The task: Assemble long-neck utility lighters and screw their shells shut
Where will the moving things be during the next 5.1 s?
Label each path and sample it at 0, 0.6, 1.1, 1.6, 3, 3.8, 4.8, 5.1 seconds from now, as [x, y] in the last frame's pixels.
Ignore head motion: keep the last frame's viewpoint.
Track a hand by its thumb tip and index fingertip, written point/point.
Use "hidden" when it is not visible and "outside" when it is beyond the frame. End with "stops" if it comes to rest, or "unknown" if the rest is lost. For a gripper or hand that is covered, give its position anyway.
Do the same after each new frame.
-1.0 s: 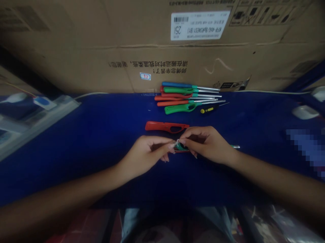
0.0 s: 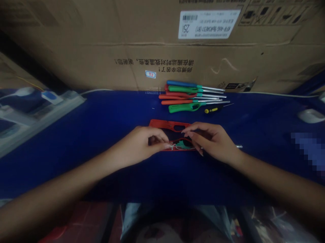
red long-neck lighter body: [182, 144] [180, 145] [175, 146] [173, 146] [181, 144] [183, 144] stops
left hand: [171, 145]/[171, 142] [168, 148]/[170, 147] [166, 146]/[167, 148] [167, 147]/[166, 148] [173, 150]/[180, 149] [172, 151]/[184, 149] [173, 151]/[183, 149] [177, 151]/[182, 146]
right hand: [186, 133]/[182, 134] [188, 146]/[176, 141] [185, 158]/[171, 148] [183, 160]/[169, 148] [188, 149]/[185, 150] [197, 145]/[190, 145] [195, 138]/[189, 138] [197, 133]/[184, 131]

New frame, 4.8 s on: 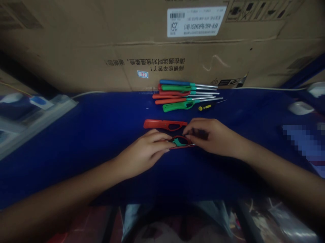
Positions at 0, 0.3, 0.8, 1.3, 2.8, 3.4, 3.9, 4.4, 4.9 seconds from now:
red long-neck lighter body: [179, 142] [180, 142] [179, 144] [177, 146] [175, 143] [175, 137] [172, 145] [176, 137] [172, 125]
red lighter shell half: [165, 125] [166, 125] [172, 122] [172, 137] [173, 141] [172, 135] [170, 144] [174, 136] [166, 126]
left hand: [168, 150]/[178, 148] [172, 150]/[177, 145] [162, 135]/[169, 122] [165, 145]/[172, 134] [166, 146]/[165, 141] [167, 146]/[167, 130] [169, 152]/[166, 145] [163, 140]/[160, 141] [161, 134]/[161, 132]
right hand: [189, 136]/[183, 136] [192, 131]/[180, 130] [187, 124]/[188, 123] [183, 144]/[178, 132] [182, 145]/[177, 143] [188, 135]/[192, 137] [182, 148]/[171, 141] [190, 138]/[189, 138] [202, 121]/[199, 111]

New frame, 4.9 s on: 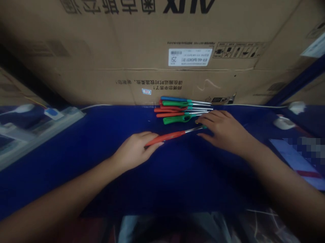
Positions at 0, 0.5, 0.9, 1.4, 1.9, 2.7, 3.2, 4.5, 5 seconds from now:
red long-neck lighter body: [172, 136] [173, 139] [173, 142] [172, 149] [176, 150] [180, 155] [184, 155] [188, 156] [188, 156]
red lighter shell half: [167, 137] [168, 139] [168, 142] [167, 149] [171, 149] [177, 154] [181, 155] [185, 156] [185, 156]
black and yellow screwdriver: [203, 121] [203, 121] [203, 121] [203, 121] [202, 120] [163, 121] [184, 118] [197, 130] [202, 130]
left hand: [162, 145]/[162, 143] [162, 147]/[163, 145] [164, 149]/[162, 150] [164, 157]/[160, 158] [166, 155]/[169, 144] [167, 163]/[172, 155] [170, 166]/[176, 154] [173, 160]/[175, 160] [173, 160]/[176, 162]
right hand: [198, 133]/[195, 124] [194, 137]/[192, 134] [190, 144]/[186, 139] [189, 148]/[185, 147] [202, 125]/[194, 119] [166, 125]/[161, 119] [193, 110]/[188, 111] [207, 115]/[200, 122] [216, 117]/[206, 120]

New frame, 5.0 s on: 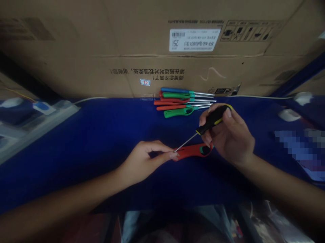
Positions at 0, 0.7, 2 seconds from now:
red long-neck lighter body: [192, 151] [189, 153] [185, 153]
black and yellow screwdriver: [210, 124] [208, 126] [199, 137]
left hand: [176, 155]/[179, 157] [180, 169]/[184, 150] [178, 162]/[185, 150]
right hand: [225, 109]/[213, 113] [200, 143]/[204, 102] [187, 147]/[205, 123]

